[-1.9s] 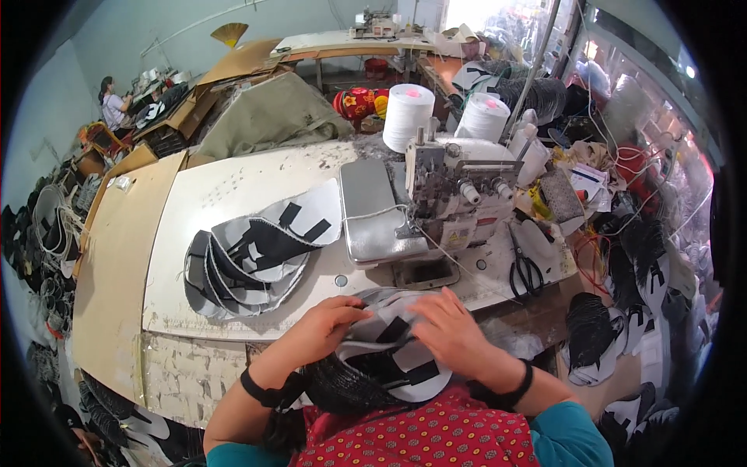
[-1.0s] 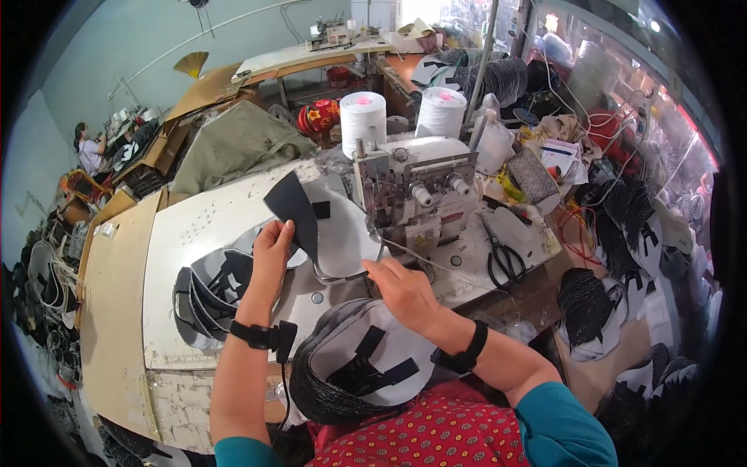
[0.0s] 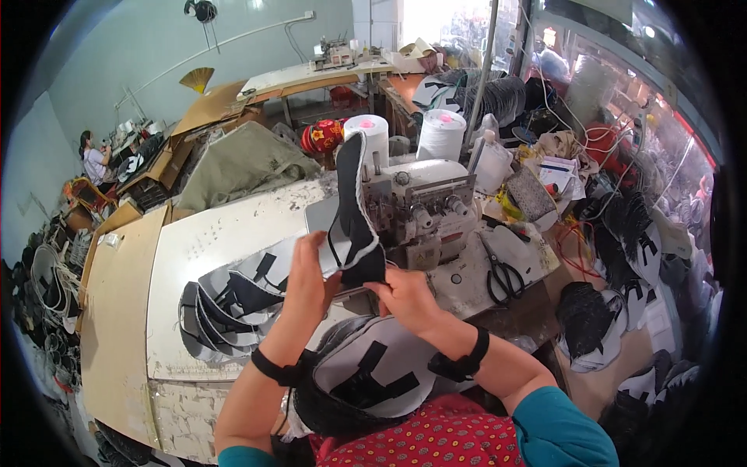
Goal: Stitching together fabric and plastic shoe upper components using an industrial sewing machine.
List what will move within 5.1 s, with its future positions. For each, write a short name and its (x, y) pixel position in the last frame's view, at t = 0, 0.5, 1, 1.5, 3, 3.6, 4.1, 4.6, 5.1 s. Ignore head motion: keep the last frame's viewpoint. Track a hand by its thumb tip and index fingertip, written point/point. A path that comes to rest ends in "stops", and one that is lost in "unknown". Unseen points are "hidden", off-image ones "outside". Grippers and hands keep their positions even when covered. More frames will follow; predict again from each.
black and grey shoe upper: (354, 228) (347, 276) (329, 249) (326, 271) (263, 277) stops
black and grey shoe upper: (373, 371) (373, 371) (373, 371) (373, 371) (326, 265) (341, 247) (362, 266) (344, 259) (330, 268)
left hand: (334, 276)/(325, 238) (310, 263)/(326, 270) (295, 245)/(302, 244) (357, 303)/(351, 286) (305, 270)/(311, 277) (331, 300)/(342, 286) (352, 285)/(346, 251) (310, 250)/(321, 252) (314, 284)/(321, 302)
right hand: (373, 291)/(372, 284) (397, 322)/(388, 315) (381, 297)/(377, 285) (391, 303)/(393, 290) (385, 292)/(379, 277) (389, 290)/(383, 284) (387, 296)/(382, 286) (389, 307)/(383, 299) (384, 286)/(384, 271)

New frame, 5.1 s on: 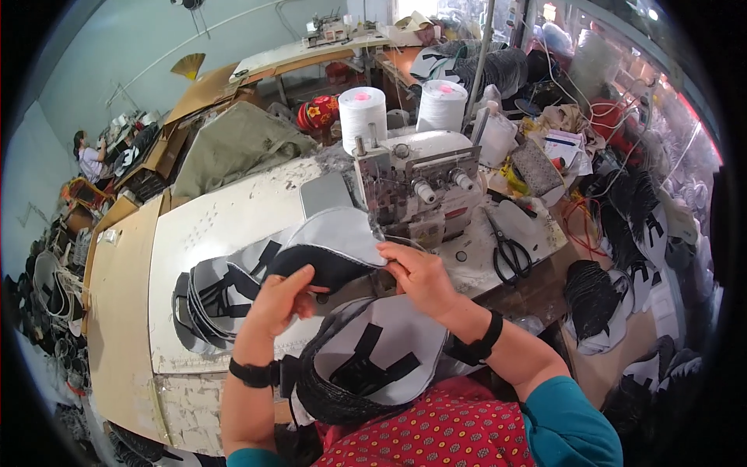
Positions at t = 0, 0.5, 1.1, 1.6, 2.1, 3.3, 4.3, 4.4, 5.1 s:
black and grey shoe upper: (327, 251) (311, 211) (232, 266) (232, 266) (232, 266) (232, 266) (232, 266) (232, 266) hidden
black and grey shoe upper: (373, 354) (373, 354) (343, 263) (326, 243) (327, 241) (338, 241) (299, 212) (287, 219) (245, 263)
black and grey shoe upper: hidden hidden (373, 359) (373, 359) (373, 359) (373, 359) (373, 359) (373, 359) (343, 237)
left hand: (312, 268)/(321, 286) (285, 229)/(286, 239) (279, 235)/(311, 240) (298, 237)/(299, 253) (341, 283)/(352, 270) (299, 229)/(312, 233) (281, 238)/(280, 247) (274, 243)/(272, 253) (325, 231)/(325, 225)
right hand: (386, 267)/(385, 251) (376, 328)/(373, 315) (388, 250)/(380, 245) (385, 276)/(380, 261) (385, 267)/(382, 260) (390, 284)/(385, 277) (380, 331)/(373, 318) (382, 332)/(376, 320) (382, 261)/(379, 254)

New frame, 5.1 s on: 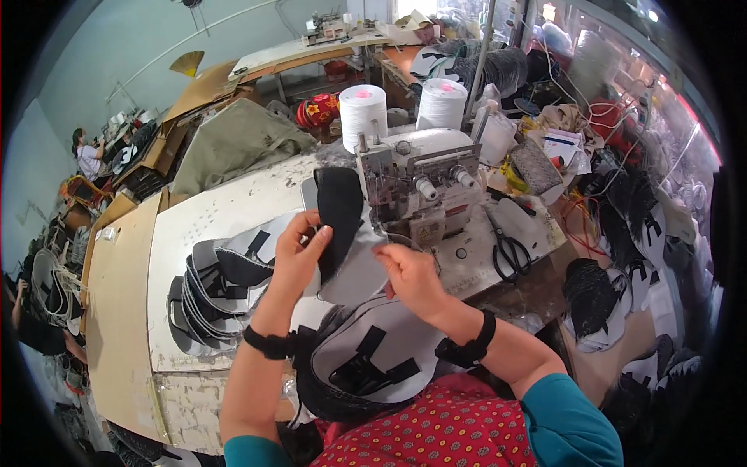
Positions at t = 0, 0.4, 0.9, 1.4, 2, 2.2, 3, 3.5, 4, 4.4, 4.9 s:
black and grey shoe upper: (344, 233) (324, 244) (340, 229) (353, 212) (340, 233) (322, 224) (310, 206) (240, 253) stops
black and grey shoe upper: (373, 354) (373, 354) (373, 354) (373, 354) (373, 354) (373, 354) (373, 354) (344, 247) (324, 225) (323, 242) (345, 207)
left hand: (326, 228)/(326, 222) (304, 254)/(310, 265) (336, 282)/(349, 266) (351, 261)/(334, 219) (311, 223)/(314, 226) (298, 220)/(300, 230) (281, 232)/(282, 242) (274, 239)/(294, 257) (296, 222)/(297, 238) (343, 282)/(347, 279) (323, 261)/(313, 235)
right hand: (383, 258)/(380, 251) (386, 271)/(382, 253) (392, 267)/(387, 260) (385, 267)/(381, 256) (390, 277)/(384, 271) (382, 269)/(379, 257) (378, 326)/(376, 316) (391, 253)/(381, 253) (383, 277)/(378, 259) (385, 252)/(385, 241) (377, 266)/(384, 263)

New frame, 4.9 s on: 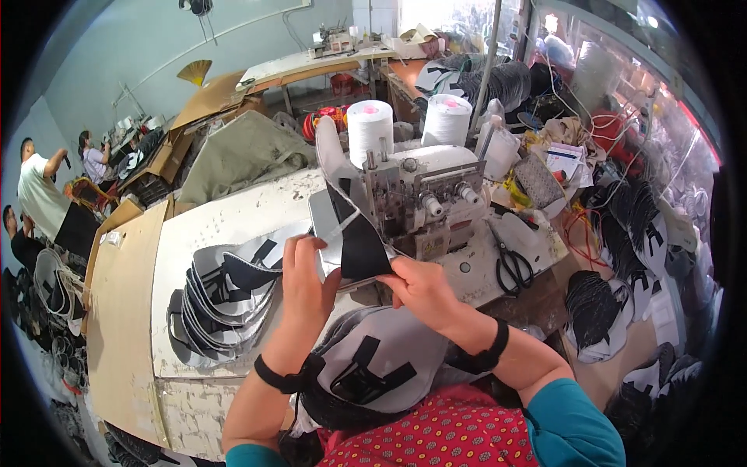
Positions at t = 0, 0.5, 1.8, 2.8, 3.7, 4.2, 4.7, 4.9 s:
black and grey shoe upper: (353, 222) (349, 278) (323, 215) (271, 271) stops
left hand: (330, 273)/(321, 249) (341, 268)/(344, 268) (297, 230)/(303, 241) outside/(359, 452) outside (434, 417)/(435, 406) stops
right hand: (383, 279)/(390, 277) (407, 305)/(398, 296) (410, 325)/(415, 322) (412, 392)/(396, 380) (426, 386)/(420, 376) (419, 389)/(416, 381) (424, 386)/(425, 380) (424, 389)/(427, 384)

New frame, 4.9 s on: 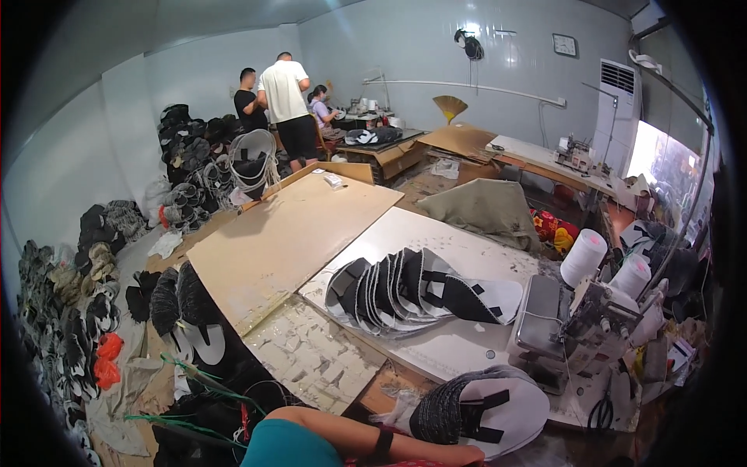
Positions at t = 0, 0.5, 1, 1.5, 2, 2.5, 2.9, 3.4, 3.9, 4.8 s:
left hand: outside outside/(473, 466) outside outside outside outside outside outside outside outside
right hand: (494, 453)/(499, 451) outside outside outside outside outside outside outside outside outside

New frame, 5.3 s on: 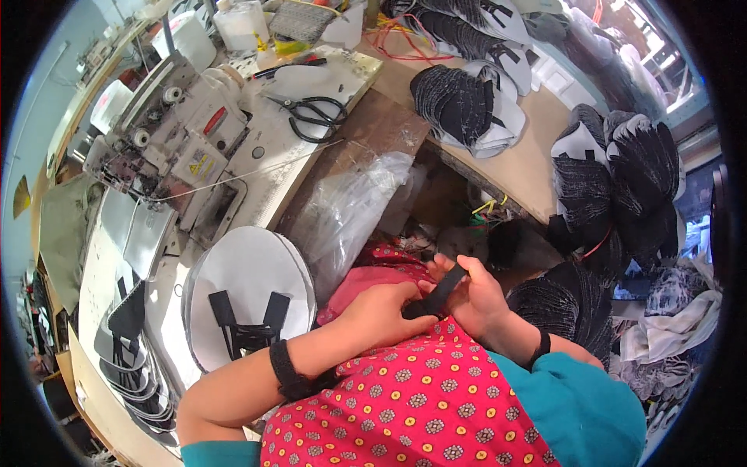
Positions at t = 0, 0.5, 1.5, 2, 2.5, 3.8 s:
left hand: (430, 321)/(415, 303) (463, 307)/(439, 290) (422, 317)/(398, 308) (301, 381)/(305, 347) (331, 423)/(315, 403) (164, 302)/(135, 292)
right hand: (453, 258)/(449, 268) (450, 232)/(463, 247) (456, 215)/(471, 224) (426, 313)/(428, 298) (408, 315)/(386, 300) (252, 284)/(217, 267)

